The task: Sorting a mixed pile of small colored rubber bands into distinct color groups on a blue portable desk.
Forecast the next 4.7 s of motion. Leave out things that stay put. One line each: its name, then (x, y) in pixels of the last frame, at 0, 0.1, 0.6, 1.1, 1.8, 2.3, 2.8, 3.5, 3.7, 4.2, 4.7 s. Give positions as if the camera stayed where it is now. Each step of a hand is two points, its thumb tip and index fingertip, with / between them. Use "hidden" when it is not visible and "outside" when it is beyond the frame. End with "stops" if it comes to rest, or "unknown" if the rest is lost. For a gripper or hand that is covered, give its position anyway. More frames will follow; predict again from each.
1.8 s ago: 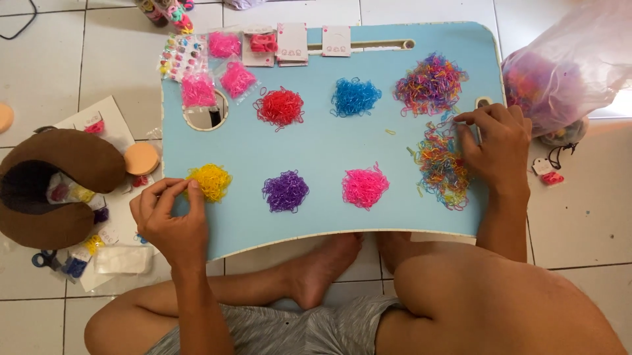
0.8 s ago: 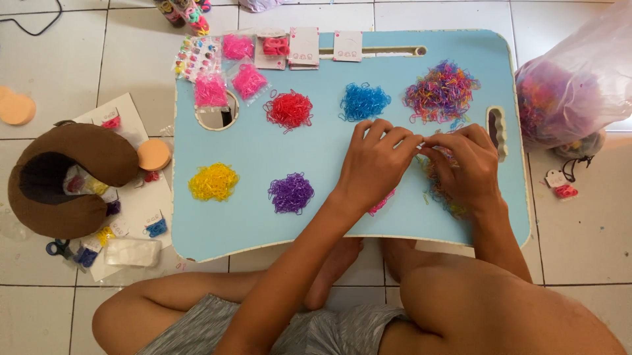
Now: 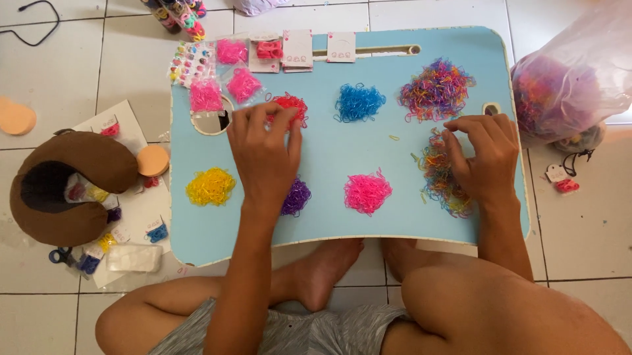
blue rubber band: hidden hidden hidden hidden hidden hidden (410, 155) (395, 143) (360, 108) hidden hidden
left hand: (294, 122)/(293, 111) (338, 155)/(332, 133) (390, 181)/(385, 176) (394, 188)/(393, 175) (400, 185)/(395, 152) (373, 162)/(368, 142) (384, 165)/(378, 149) (394, 143)/(390, 143) (358, 110)/(354, 106) (394, 192)/(393, 181) (391, 191)/(391, 183)
right hand: (447, 132)/(449, 127) (453, 130)/(451, 124) (446, 132)/(449, 130) (444, 133)/(448, 130) (442, 127)/(444, 127) (428, 145)/(429, 143) (415, 148)/(418, 150) (429, 137)/(432, 140) (433, 135)/(436, 135) (456, 124)/(447, 115) (469, 127)/(454, 129)

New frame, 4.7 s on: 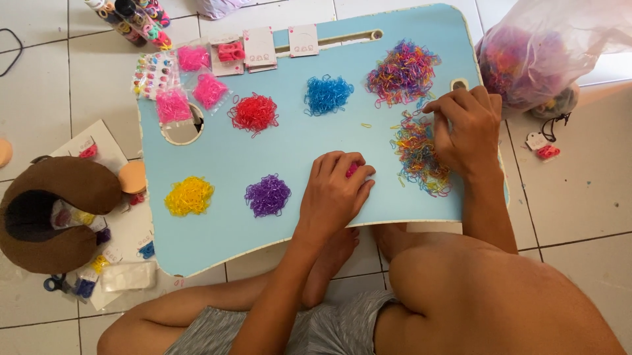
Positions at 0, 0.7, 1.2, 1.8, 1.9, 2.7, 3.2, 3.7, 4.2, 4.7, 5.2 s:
right hand: (439, 107)/(425, 111) (419, 130)/(408, 129) (444, 114)/(444, 104) (454, 136)/(444, 125) (459, 136)/(454, 126) (431, 143)/(430, 140) (449, 136)/(447, 129) (438, 146)/(435, 138) (430, 144)/(432, 144) (433, 147)/(433, 146) (426, 162)/(424, 157)

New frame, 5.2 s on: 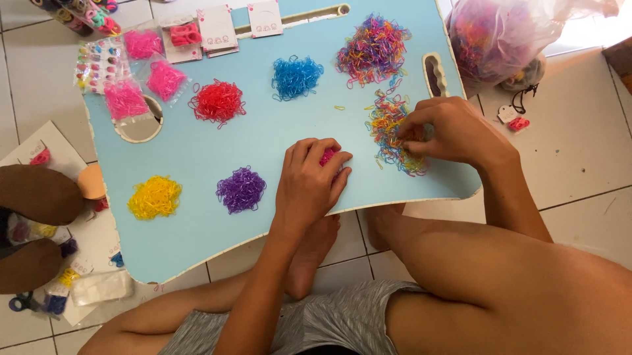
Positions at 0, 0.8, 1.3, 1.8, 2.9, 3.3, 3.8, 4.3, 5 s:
pink rubber band: hidden hidden hidden hidden (380, 107) (335, 143) hidden hidden hidden
left hand: (347, 167)/(348, 157) (346, 168)/(347, 158) (346, 169)/(346, 158) (344, 170)/(346, 160) (297, 153)/(294, 119) (331, 163)/(314, 124) (349, 180)/(344, 148) (351, 174)/(349, 164) (351, 176)/(351, 165)
right hand: (408, 146)/(406, 140) (413, 137)/(413, 135) (392, 107)/(393, 96) (404, 102)/(397, 94) (388, 107)/(392, 109) (340, 142)/(345, 140) (388, 99)/(383, 102) (415, 87)/(409, 79) (402, 73)/(392, 69)

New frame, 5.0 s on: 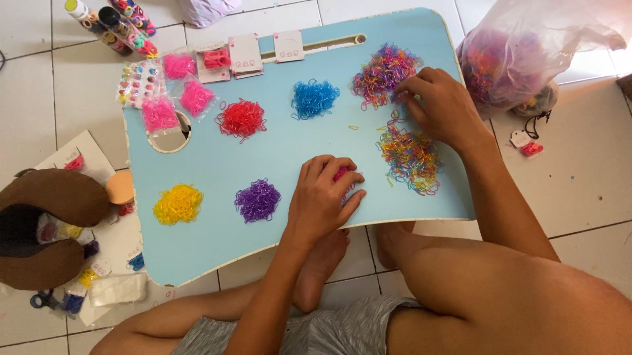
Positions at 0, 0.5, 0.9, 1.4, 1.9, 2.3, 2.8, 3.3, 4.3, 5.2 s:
yellow rubber band: (353, 127) (353, 127) (353, 127) (353, 127) (353, 127) (353, 127) (353, 127) (353, 127) (308, 209) (163, 203)
purple rubber band: hidden (395, 97) (385, 110) (354, 143) (314, 159) (245, 191) hidden hidden hidden hidden
left hand: (360, 190)/(360, 179) (358, 191)/(355, 182) (360, 189)/(353, 162) (352, 151)/(349, 143) (308, 161)/(309, 159) (244, 194)/(241, 193) (253, 192)/(249, 201) (253, 195)/(247, 195) (298, 212)/(298, 208) (162, 205)/(160, 202)
right hand: (409, 95)/(400, 91) (401, 96)/(399, 90) (391, 105)/(394, 103) (356, 140)/(365, 142) (378, 114)/(378, 113) (402, 102)/(397, 95) (384, 126)/(383, 123) (376, 125)/(380, 122) (306, 210)/(299, 199) (378, 132)/(375, 129)

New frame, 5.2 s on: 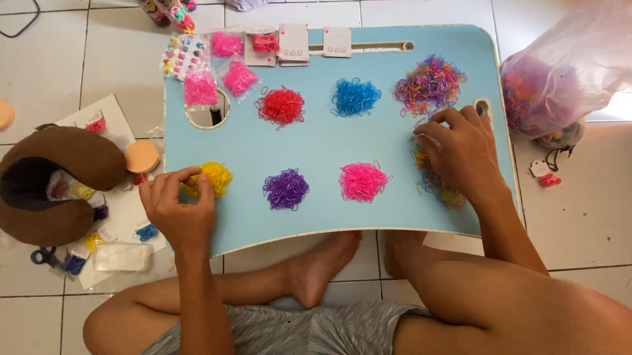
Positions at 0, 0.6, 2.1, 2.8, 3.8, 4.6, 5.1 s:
left hand: (201, 176)/(200, 173) (282, 178)/(277, 165) (271, 103)/(267, 102) (272, 101)/(267, 98) (292, 93)/(286, 78) stops
right hand: (422, 135)/(420, 131) (403, 152)/(398, 150) (419, 151)/(423, 147) (425, 150)/(430, 144) (404, 105)/(402, 107) (468, 145)/(463, 135) (455, 125)/(450, 120)

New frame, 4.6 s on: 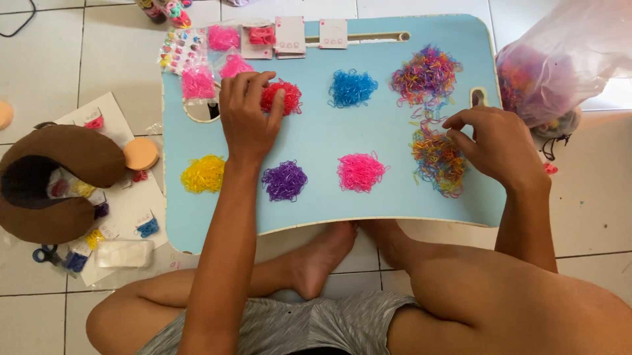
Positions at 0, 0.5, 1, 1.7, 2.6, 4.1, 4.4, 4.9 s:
left hand: (280, 91)/(273, 74) (278, 86)/(272, 74) (276, 87)/(270, 76) (273, 88)/(269, 77) (272, 89)/(267, 77) (269, 89)/(265, 78) (270, 89)/(267, 77) (375, 161)/(374, 149)
right hand: (456, 137)/(452, 127) (443, 117)/(439, 112) (450, 103)/(445, 97) (439, 97)/(443, 95) (406, 126)/(407, 123) (421, 118)/(421, 115) (418, 114)/(423, 112) (384, 153)/(381, 152)

